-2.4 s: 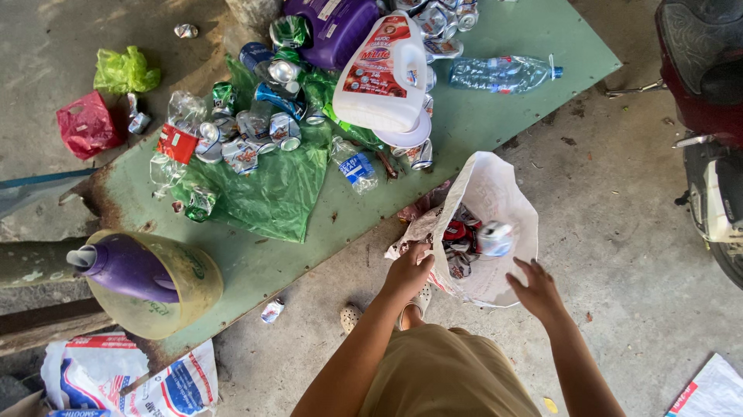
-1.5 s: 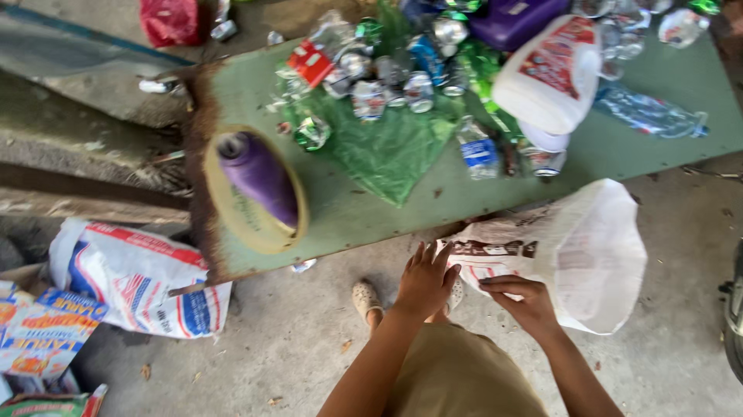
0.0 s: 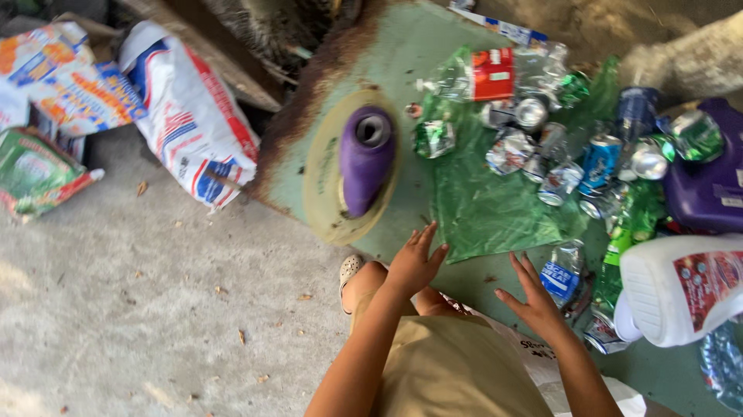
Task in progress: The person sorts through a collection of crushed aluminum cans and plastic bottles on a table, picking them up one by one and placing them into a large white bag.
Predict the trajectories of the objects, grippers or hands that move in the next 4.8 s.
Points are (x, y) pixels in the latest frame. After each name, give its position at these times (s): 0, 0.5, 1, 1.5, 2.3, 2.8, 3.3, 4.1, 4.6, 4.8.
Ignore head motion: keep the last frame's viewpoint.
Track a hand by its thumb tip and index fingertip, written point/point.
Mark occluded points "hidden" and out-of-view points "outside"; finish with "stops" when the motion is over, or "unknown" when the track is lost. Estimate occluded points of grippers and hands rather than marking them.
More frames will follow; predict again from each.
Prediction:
crushed green can: (434, 139) (434, 139) (434, 139) (474, 108) (548, 146) (571, 244) (609, 302) outside outside outside
crushed silver beer can: (510, 151) (510, 151) (510, 151) (510, 126) (558, 136) (572, 253) (576, 265) outside outside outside
left hand: (444, 249)/(432, 223) (459, 176)/(444, 166) (458, 153)/(451, 139) (453, 163)/(452, 150) (483, 205)/(484, 190) (478, 237)/(491, 217) (494, 247)/(493, 212) outside/(449, 394) outside outside
right hand: (498, 294)/(511, 254) (518, 267)/(534, 238) (498, 200)/(504, 174) (490, 199)/(503, 182) (507, 247)/(519, 226) (545, 259)/(532, 252) (552, 266)/(547, 256) outside/(470, 402) outside outside

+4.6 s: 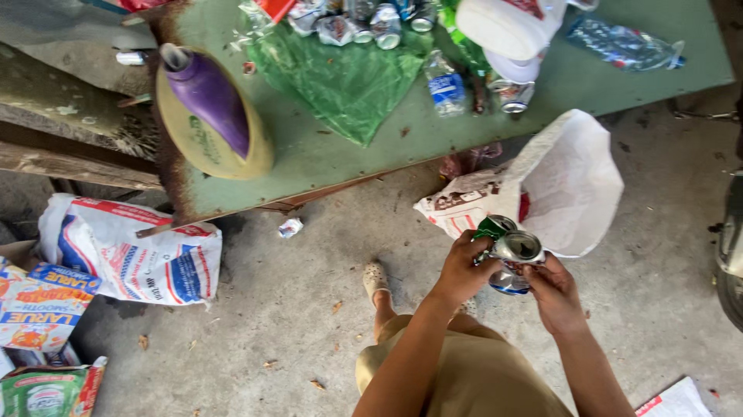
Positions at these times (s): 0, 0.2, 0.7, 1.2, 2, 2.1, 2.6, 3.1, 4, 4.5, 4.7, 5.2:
crushed green can: (493, 233) (522, 243) (538, 270) (550, 265) (491, 237) (478, 234) (485, 240) (496, 216) (602, 211) (491, 197) stops
crushed silver beer can: (514, 262) (553, 278) (609, 325) (658, 330) (559, 248) (542, 239) (539, 253) (586, 211) hidden hidden hidden hidden
left hand: (499, 263)/(495, 248) (542, 278)/(539, 264) (597, 304)/(585, 287) (639, 314)/(617, 281) (531, 271)/(536, 234) (510, 262)/(515, 230) (508, 261)/(512, 238) (548, 216)/(549, 202) (656, 204)/(682, 177) (670, 275)/(684, 237) (661, 319)/(695, 290) (549, 314)/(574, 299)
right hand: (527, 271)/(524, 252) (563, 284)/(559, 267) (635, 384)/(683, 302) (636, 361)/(695, 314) (554, 273)/(579, 261) (536, 271)/(572, 252) (551, 275)/(548, 256) (601, 239)/(606, 229) (638, 230)/(627, 219) (627, 254)/(593, 242) (667, 274)/(617, 249) (627, 373)/(612, 356)

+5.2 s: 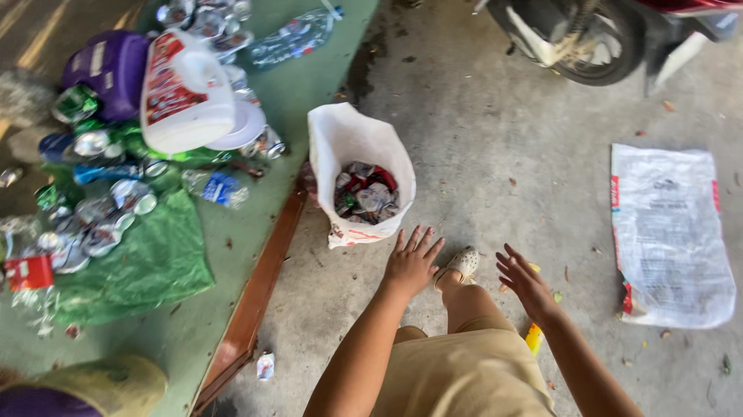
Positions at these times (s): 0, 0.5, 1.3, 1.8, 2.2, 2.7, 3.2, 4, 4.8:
left hand: (438, 267)/(442, 237) (490, 235)/(495, 206) (488, 156)/(489, 129) (452, 87)/(442, 67) (422, 43)/(403, 31) outside outside outside outside
right hand: (511, 259)/(505, 244) (555, 268)/(559, 226) (554, 197)/(555, 162) (534, 104)/(534, 76) (494, 17)/outside outside outside outside outside

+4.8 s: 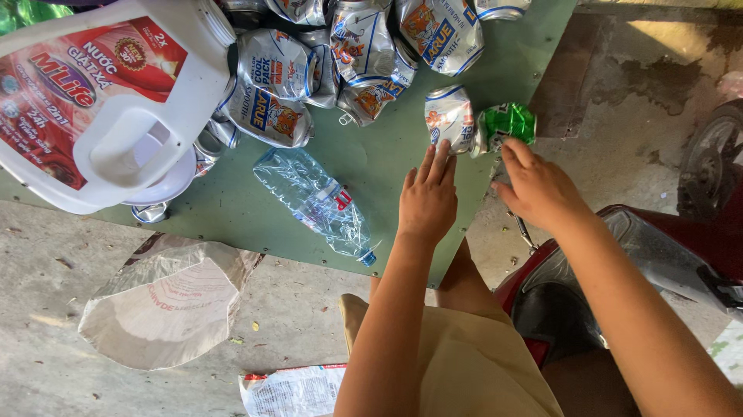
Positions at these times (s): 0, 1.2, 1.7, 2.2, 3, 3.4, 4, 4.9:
crushed white and silver beer can: (449, 119) (370, 160) (329, 205) outside outside outside hidden hidden
crushed green can: (506, 126) (436, 163) (439, 222) (296, 384) outside outside hidden hidden
left hand: (449, 190)/(449, 155) (423, 200)/(430, 176) (380, 189)/(363, 174) (395, 308)/(391, 291) outside/(183, 416) (121, 372)/(134, 355) outside outside
right hand: (498, 185)/(510, 147) (490, 188)/(483, 174) (494, 217)/(497, 202) (462, 233)/(453, 205) (245, 345)/(243, 304) (125, 347)/(100, 300) outside outside

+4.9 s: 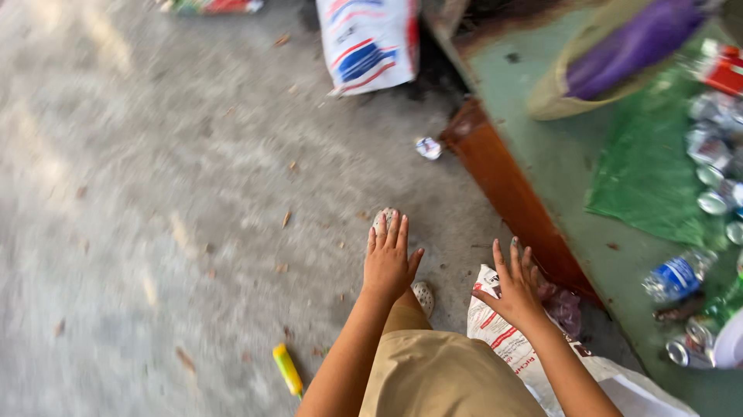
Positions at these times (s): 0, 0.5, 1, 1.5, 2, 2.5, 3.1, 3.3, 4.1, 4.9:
crushed silver Larue can: (701, 222) (701, 222) (701, 222) (701, 222) (610, 212) (616, 203) (597, 210) (605, 207) (566, 248) outside
dented silver Larue can: hidden (715, 187) (715, 187) (715, 187) (715, 187) (629, 217) (610, 224) (617, 223) (548, 271) outside
crushed silver can with blue trim: hidden (723, 250) (723, 250) (723, 250) (723, 250) (723, 250) (686, 277) (687, 264) (561, 305) outside
left hand: (421, 250)/(402, 216) (518, 238)/(527, 205) (603, 232)/(604, 207) (663, 230)/(655, 206) (608, 211)/(602, 213) (618, 211)/(615, 218) (598, 221)/(593, 227) (606, 217)/(603, 225) (545, 258)/(546, 262) outside
right hand: (473, 294)/(497, 240) (523, 307)/(571, 299) (620, 293)/(650, 288) (639, 243)/(651, 236) (656, 220)/(661, 212) (637, 253)/(625, 251) (697, 283)/(670, 282) (700, 273)/(684, 271) (543, 329)/(547, 328) outside

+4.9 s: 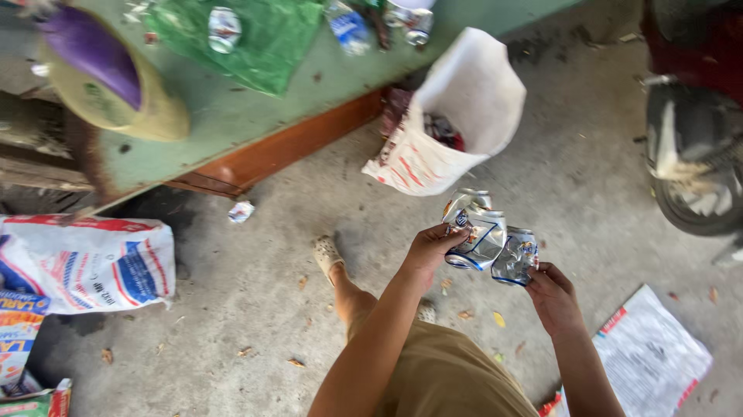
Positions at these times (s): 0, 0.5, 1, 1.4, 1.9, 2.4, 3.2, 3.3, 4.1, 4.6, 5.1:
crushed silver Larue can: (466, 206) (586, 213) (521, 132) (441, 119) hidden hidden hidden hidden hidden hidden hidden
dented silver Larue can: (477, 239) (577, 246) (521, 157) (470, 130) hidden hidden hidden hidden hidden hidden hidden
crushed silver can with blue trim: (514, 256) (613, 260) (577, 158) (519, 113) hidden hidden hidden hidden hidden hidden hidden
left hand: (464, 234)/(468, 233) (571, 231)/(572, 233) (513, 140)/(516, 144) (462, 127)/(456, 131) (468, 133)/(443, 137) (584, 38)/(558, 15) (605, 88)/(597, 58) (625, 82)/(618, 50) (631, 69)/(615, 46) (609, 21)/(583, 9) outside
right hand: (537, 272)/(535, 267) (608, 285)/(610, 282) (580, 187)/(580, 185) (535, 130)/(533, 130) (514, 113)/(498, 105) (529, 38)/(503, 75) (615, 120)/(608, 96) (624, 129)/(621, 101) (660, 101)/(657, 69) (657, 62)/(653, 32) outside

